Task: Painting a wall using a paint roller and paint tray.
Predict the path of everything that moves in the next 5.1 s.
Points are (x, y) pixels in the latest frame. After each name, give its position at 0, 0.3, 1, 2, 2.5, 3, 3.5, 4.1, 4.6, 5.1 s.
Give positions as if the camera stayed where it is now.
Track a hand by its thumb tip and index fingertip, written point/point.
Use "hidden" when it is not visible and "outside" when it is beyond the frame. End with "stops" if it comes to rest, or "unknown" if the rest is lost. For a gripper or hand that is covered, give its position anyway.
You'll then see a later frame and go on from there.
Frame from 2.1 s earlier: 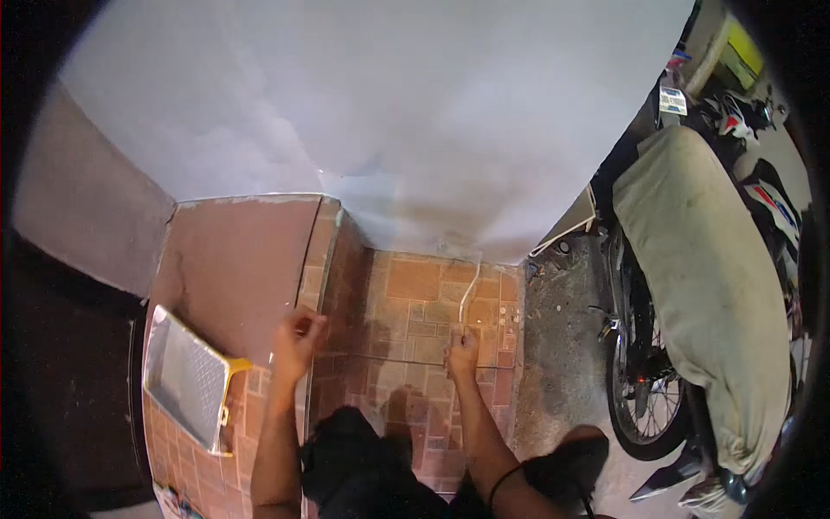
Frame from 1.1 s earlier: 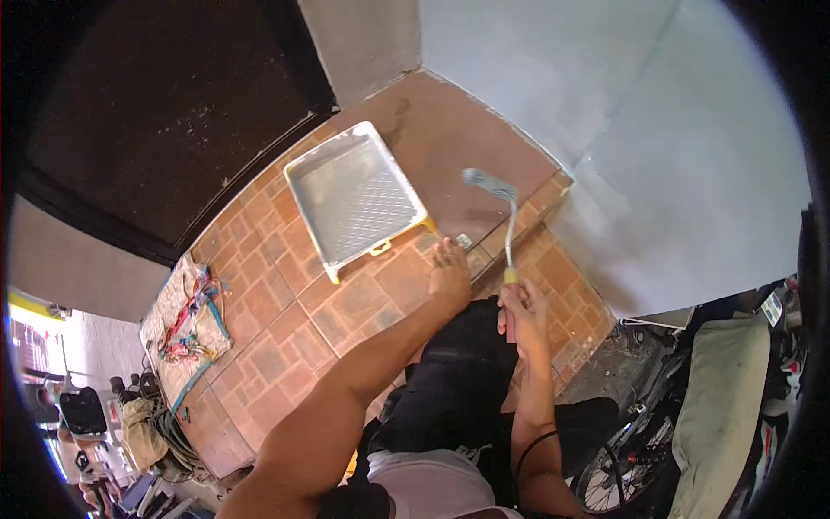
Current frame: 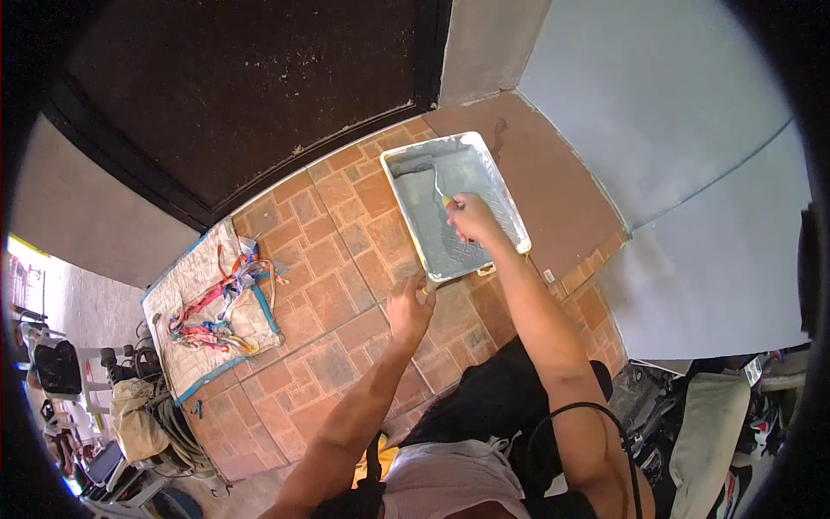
small paint roller: (437, 186) (434, 186) (435, 177) (437, 183) (452, 214) (477, 264) (467, 229) (499, 226) (520, 265) (530, 276)
left hand: (435, 295)/(421, 274) (436, 295)/(426, 281) (432, 283)/(420, 276) (428, 285)/(417, 278) stops
right hand: (445, 209)/(447, 209) (443, 213)/(447, 211) (442, 202)/(448, 203) (445, 210)/(447, 212) (470, 251)/(474, 248) (499, 313)/(502, 311) (486, 265)/(492, 266) (522, 270)/(527, 273) (541, 309)/(543, 309) (558, 314)/(560, 325)

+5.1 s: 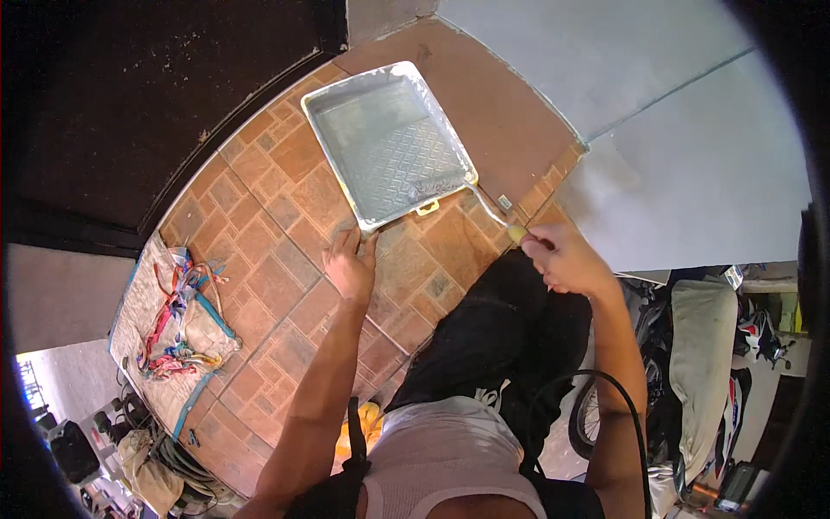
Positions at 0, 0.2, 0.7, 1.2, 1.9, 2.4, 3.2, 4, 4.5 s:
small paint roller: (488, 210) (512, 196) (668, 242) (604, 244) (613, 258) (614, 229) (583, 242) (610, 220) (569, 232)
left hand: (373, 236)/(360, 230) (375, 233)/(363, 228) (368, 259)/(355, 249) (564, 226)/(565, 221) (544, 253)/(541, 251) (544, 257)/(539, 251) (545, 257)/(540, 251) (550, 271)/(547, 274) (550, 272)/(548, 276)
right hand: (528, 248)/(532, 260) (567, 232)/(561, 245) (651, 283)/(650, 283) (581, 262)/(576, 265) (595, 269)/(584, 273) (591, 237)/(584, 241) (564, 253)/(558, 259) (585, 227)/(580, 232) (551, 240)/(547, 247)

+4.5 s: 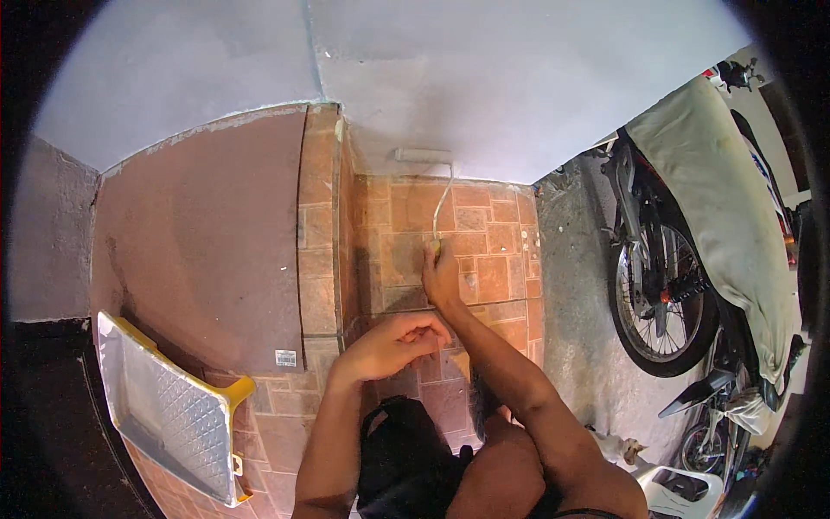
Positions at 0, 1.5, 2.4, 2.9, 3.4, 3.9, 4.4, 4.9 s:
small paint roller: (440, 205) (433, 192) (426, 193) (431, 141) (421, 121) (413, 131) (390, 164) (377, 134)
left hand: (440, 345)/(444, 346) (443, 370)/(452, 370) (447, 375)/(451, 377) (446, 375)/(449, 379) (444, 377)/(452, 380) (446, 382)/(450, 390) (438, 413)/(440, 417) (439, 395)/(444, 397)
right hand: (427, 243)/(433, 249) (418, 231)/(423, 239) (419, 234)/(420, 240) (412, 204)/(412, 213) (399, 192)/(399, 204) (393, 199)/(396, 212) (378, 212)/(376, 228) (360, 186)/(358, 209)

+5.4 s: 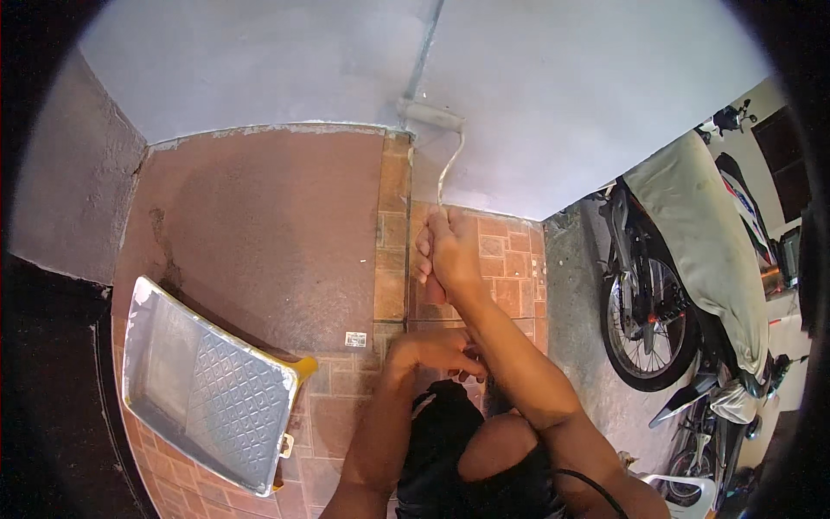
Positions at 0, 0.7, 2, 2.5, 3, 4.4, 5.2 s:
small paint roller: (445, 171) (439, 173) (433, 150) (427, 159) (469, 188) (494, 152) (436, 193)
left hand: (481, 377)/(479, 377) (480, 376)/(481, 373) (484, 368)/(490, 359) (488, 375)/(491, 364) (489, 370)/(486, 365) (491, 381)/(490, 373) (485, 365)/(489, 358)
right hand: (430, 210)/(429, 224) (426, 203)/(425, 220) (415, 187)/(416, 205) (409, 190)/(408, 206) (466, 235)/(461, 251) (478, 202)/(481, 214) (429, 218)/(426, 225)

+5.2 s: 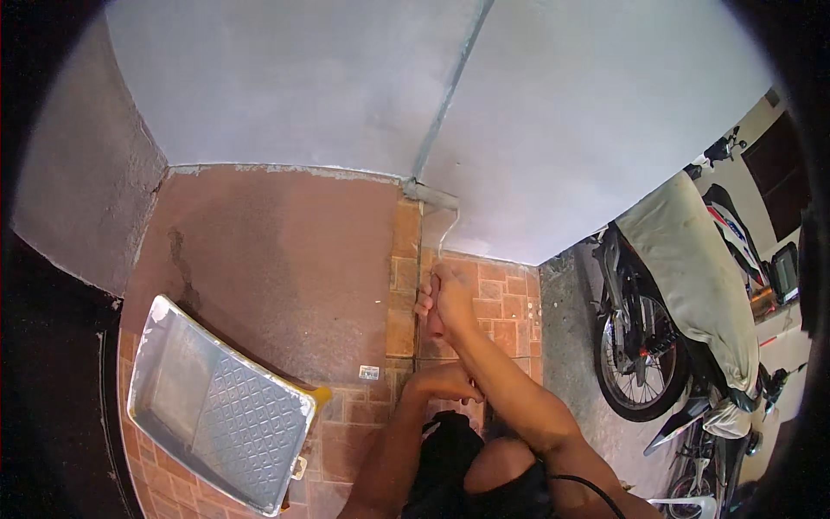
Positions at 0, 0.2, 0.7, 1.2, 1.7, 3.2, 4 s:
small paint roller: (442, 240) (474, 199) (473, 189) (491, 147) (498, 225) (444, 212) (423, 224)
right hand: (435, 263)/(432, 269) (470, 235)/(460, 241) (463, 219)/(454, 228) (470, 188)/(458, 197) (501, 262)/(487, 276) (438, 228)/(429, 242) (418, 244)/(415, 254)

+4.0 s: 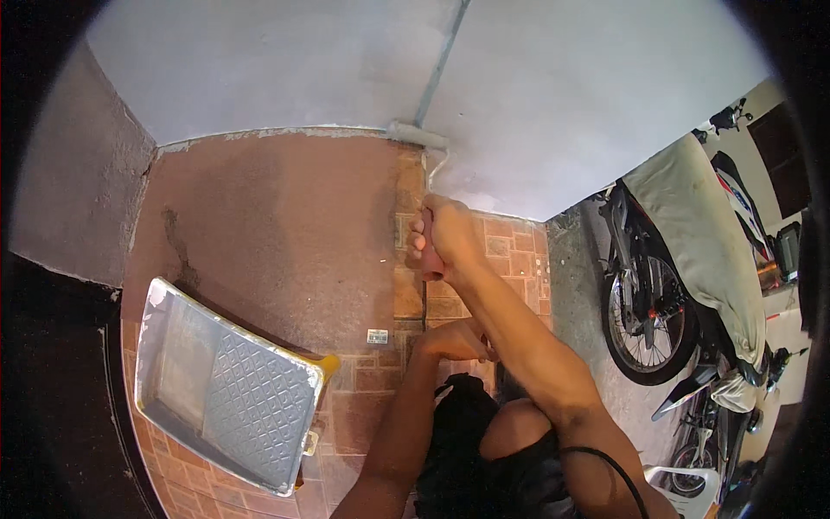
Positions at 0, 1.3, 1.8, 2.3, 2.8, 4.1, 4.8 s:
small paint roller: (431, 179) (433, 167) (517, 217) (481, 216) (467, 202) (449, 225) (449, 227)
left hand: (495, 359)/(501, 348) (500, 361)/(508, 347) (497, 361)/(500, 353) (476, 362)/(467, 360) (478, 382)/(463, 380) (478, 377)/(469, 371) (475, 373)/(469, 365)
right hand: (427, 200)/(424, 210) (423, 189)/(418, 200) (525, 249)/(520, 267) (477, 251)/(476, 266) (456, 235)/(449, 255) (441, 248)/(436, 261) (442, 253)/(436, 271)

